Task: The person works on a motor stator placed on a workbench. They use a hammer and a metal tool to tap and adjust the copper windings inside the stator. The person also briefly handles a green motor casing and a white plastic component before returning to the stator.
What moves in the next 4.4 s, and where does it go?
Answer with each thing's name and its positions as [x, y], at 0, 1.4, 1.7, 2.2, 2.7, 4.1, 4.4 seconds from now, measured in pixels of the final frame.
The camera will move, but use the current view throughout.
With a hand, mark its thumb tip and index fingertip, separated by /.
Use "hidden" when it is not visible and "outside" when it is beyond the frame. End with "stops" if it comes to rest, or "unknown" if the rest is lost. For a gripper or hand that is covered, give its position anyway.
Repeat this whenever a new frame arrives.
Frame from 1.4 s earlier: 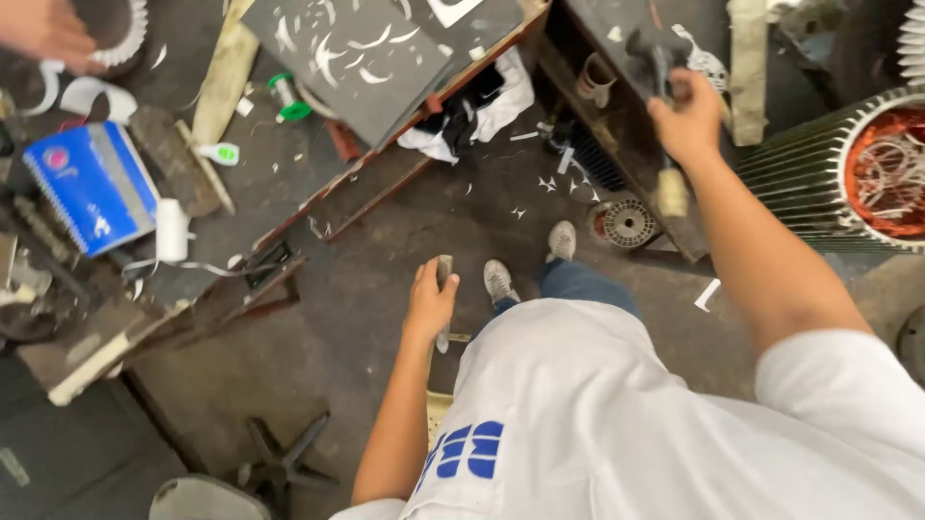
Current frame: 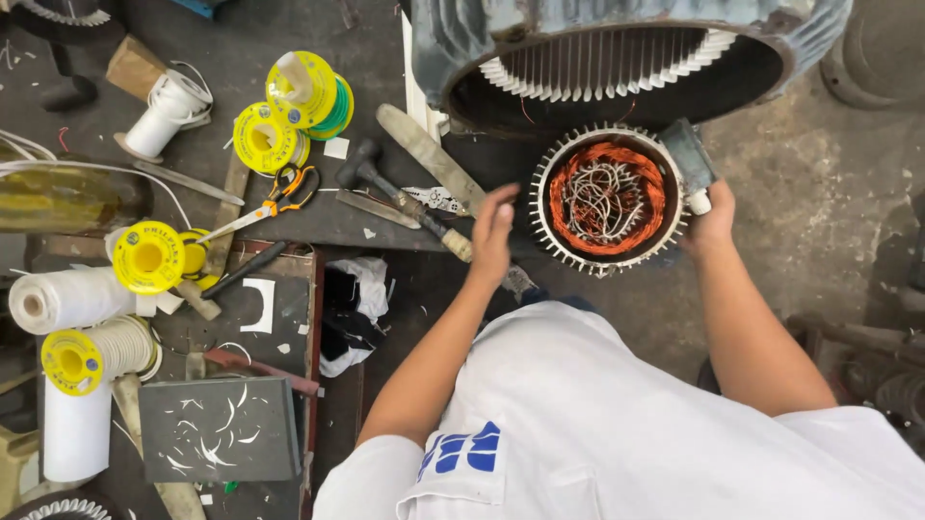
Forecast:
green motor stator with copper windings: [607, 199] [210, 457] [102, 509] [97, 483] [192, 396] outside [78, 512]
left hand: [505, 206]/[516, 187] outside/[106, 502] outside outside/[41, 493] [151, 462]/[177, 443] outside outside
right hand: [703, 173]/[680, 175] [233, 349]/[229, 313] [98, 433]/[120, 416] [37, 440]/[82, 414] [259, 377]/[263, 372] [22, 511]/[10, 515] [28, 504]/[25, 508]

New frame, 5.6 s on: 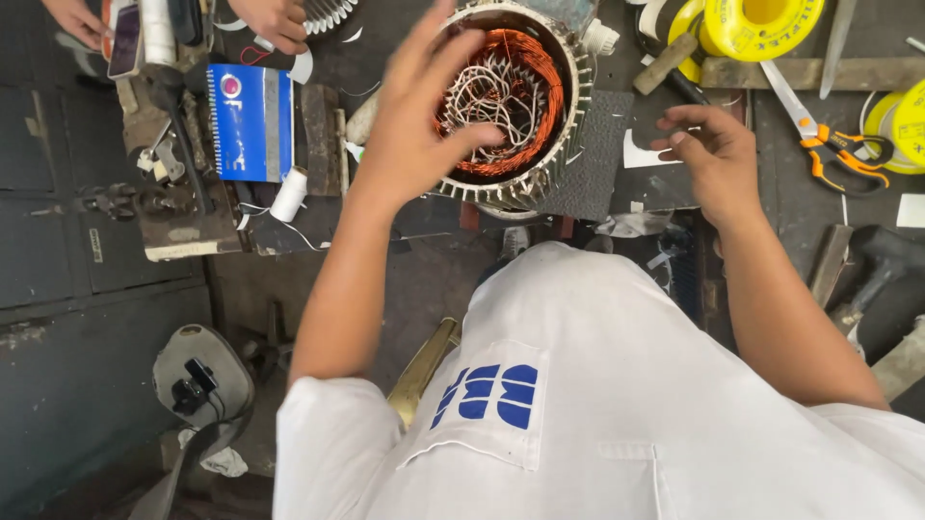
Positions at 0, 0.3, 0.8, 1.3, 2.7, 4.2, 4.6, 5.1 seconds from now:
green motor stator with copper windings: [503, 110] [491, 112] [472, 124] [472, 124] [474, 150] [532, 153] [600, 121] [633, 132]
left hand: [499, 136]/[480, 29] [411, 154]/[384, 108] [422, 196]/[399, 150] [386, 247]/[401, 232] [361, 85]/[409, 75] [483, 60]/[496, 112] [412, 139]/[429, 113] [468, 173]/[473, 144]
right hand: [676, 135]/[668, 118] [648, 157]/[637, 141] [640, 200]/[631, 183] [568, 244]/[558, 233] [544, 181]/[559, 91] [611, 134]/[631, 80] [710, 102]/[691, 63] [754, 117]/[743, 82]

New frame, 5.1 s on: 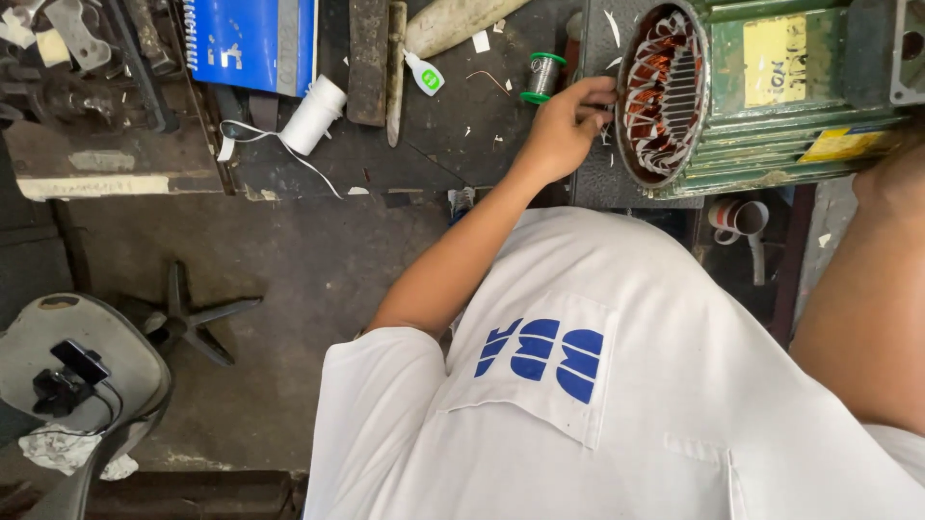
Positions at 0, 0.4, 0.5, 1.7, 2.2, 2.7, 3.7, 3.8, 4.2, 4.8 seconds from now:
green motor stator with copper windings: [766, 95] [766, 89] [764, 85] [760, 96] [769, 111] [796, 112] [665, 99] [661, 119] [698, 125] [702, 98]
left hand: [598, 118]/[612, 83] [626, 86]/[635, 47] [636, 78]/[642, 21] [588, 84]/[600, 72] [689, 89]/[675, 79] [719, 103]/[718, 81] [597, 43]/[620, 8] [593, 46]/[613, 14] [593, 36]/[606, 14] outside
right hand: outside/[916, 58] outside/[920, 51] outside/[922, 57] outside/[920, 78] [900, 107]/[905, 111] [887, 145]/outside [690, 109]/[713, 94] [872, 69]/[857, 39] [879, 57]/[823, 20] [880, 80]/[835, 35]

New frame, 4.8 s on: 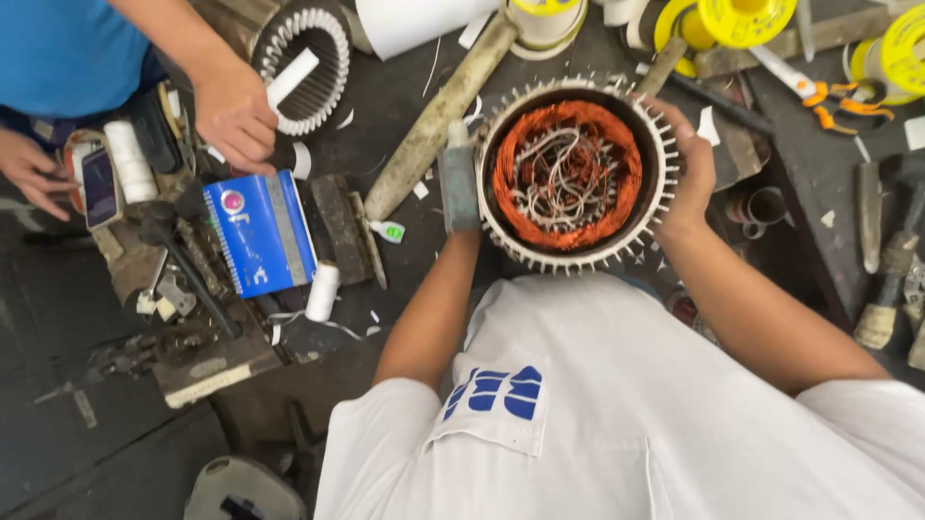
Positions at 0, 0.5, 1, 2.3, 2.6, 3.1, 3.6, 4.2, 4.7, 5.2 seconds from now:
black rubber mallet: [896, 260] [896, 260] [896, 260] [894, 248] [889, 230] outside [698, 115] [729, 96] [824, 78] [693, 156]
long flat off-white stick: [919, 327] [919, 327] outside [548, 238] [550, 214] [549, 231] [540, 241] [529, 235] [437, 208] [492, 254]
left hand: [435, 150]/[443, 136] [486, 166]/[495, 146] [601, 135]/[612, 99] [480, 350]/[488, 240] [508, 322]/[497, 217] [454, 326]/[512, 213] [446, 321]/[509, 215] [437, 326]/[505, 226] [368, 339]/[357, 264] [483, 374]/[447, 273]
right hand: [679, 129]/[636, 104] [827, 180]/[829, 155] outside [912, 216]/[913, 219] [870, 258]/[916, 236] [921, 203]/outside [736, 134]/[704, 44] [748, 136]/[732, 40] [807, 136]/[849, 54] [709, 169]/[699, 149]

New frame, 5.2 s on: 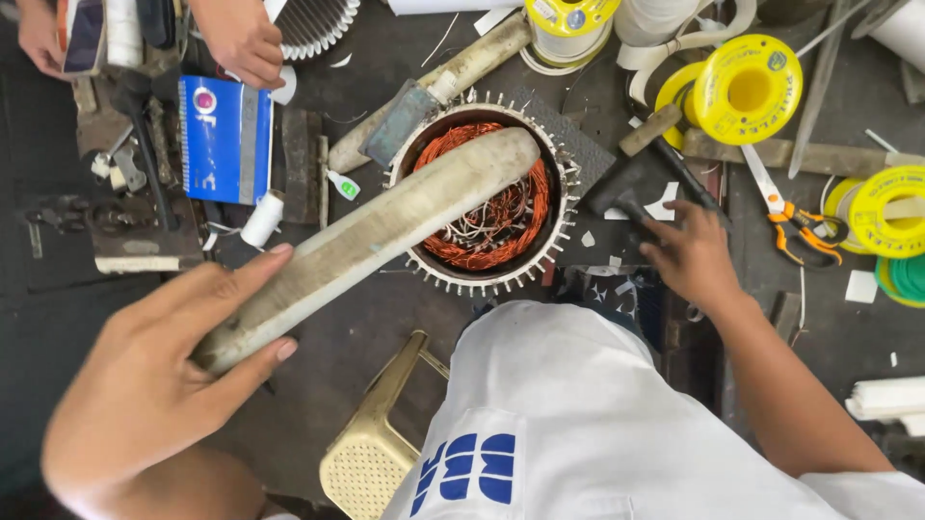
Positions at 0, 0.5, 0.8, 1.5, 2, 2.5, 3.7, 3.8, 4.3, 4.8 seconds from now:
green motor stator with copper windings: [481, 196] [481, 196] [476, 196] [482, 195] [481, 198] [471, 200] [476, 209] [477, 207] [472, 215] [478, 222]
black rubber mallet: [647, 224] [630, 272] stops
long flat off-white stick: [369, 246] [589, 105] [543, 99] [586, 110] [605, 138] [570, 145] [620, 200] [626, 179] [638, 201] [377, 244]
left hand: [283, 353]/[286, 249] [221, 215]/[291, 156] [391, 167]/[392, 109] [386, 161]/[411, 141] [392, 190]/[408, 172] [385, 218]/[399, 204] [378, 254]/[377, 232] [376, 246]/[369, 223] [465, 224]/[492, 209] [379, 260]/[395, 191]
right hand: [651, 243]/[648, 220] [542, 140]/[552, 113] [504, 135]/[520, 117] [519, 140]/[544, 115] [547, 138]/[582, 136] [494, 164]/[535, 173] [572, 172]/[611, 166] [564, 175]/[605, 160] [659, 105]/[666, 138] [558, 230]/[548, 137]

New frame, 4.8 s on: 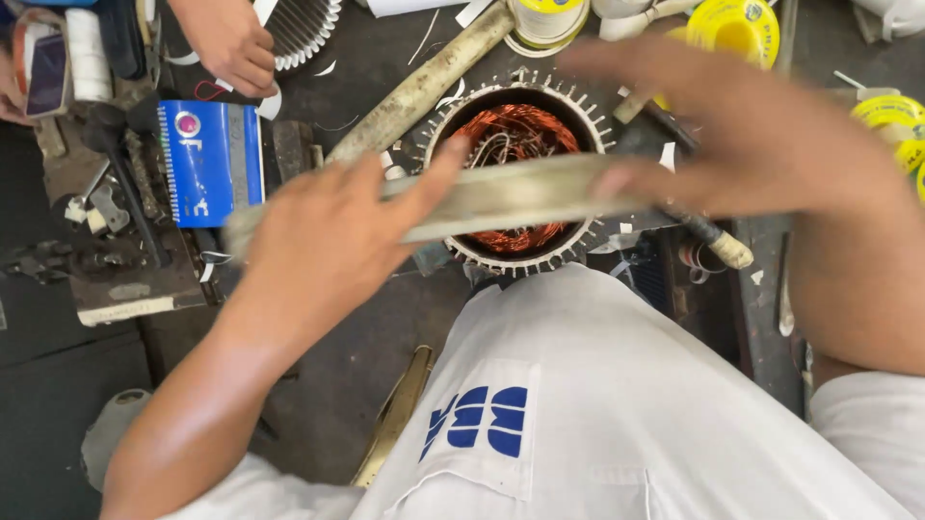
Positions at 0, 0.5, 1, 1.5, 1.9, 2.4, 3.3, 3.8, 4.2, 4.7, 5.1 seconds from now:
black rubber mallet: [701, 228] [669, 209] [769, 166] [776, 116] [659, 171] [680, 155] [660, 219] [870, 213] [658, 237] [811, 186] [639, 180]
long flat off-white stick: [434, 207] [418, 200] [394, 174] [403, 196] [411, 196] [432, 210] [423, 206] [422, 200] [421, 191] [425, 196] [438, 220]
left hand: [433, 225]/[453, 144] [461, 231]/[447, 149] [461, 199]/[440, 123] [441, 201]/[460, 131] [459, 222]/[460, 136] [451, 246]/[442, 170] [441, 248]/[460, 172] [428, 233]/[460, 169] [429, 227]/[467, 165] [451, 235]/[456, 156] [463, 259]/[455, 185]
right hand: [618, 164]/[599, 72] [655, 215]/[666, 184] [759, 217]/[802, 145] [776, 191]/[839, 110] [677, 229]/[686, 163] [688, 221]/[725, 153] [684, 274]/[719, 218] [826, 278]/[837, 250] [664, 289]/[667, 231] [799, 247]/[875, 158] [663, 240]/[665, 178]

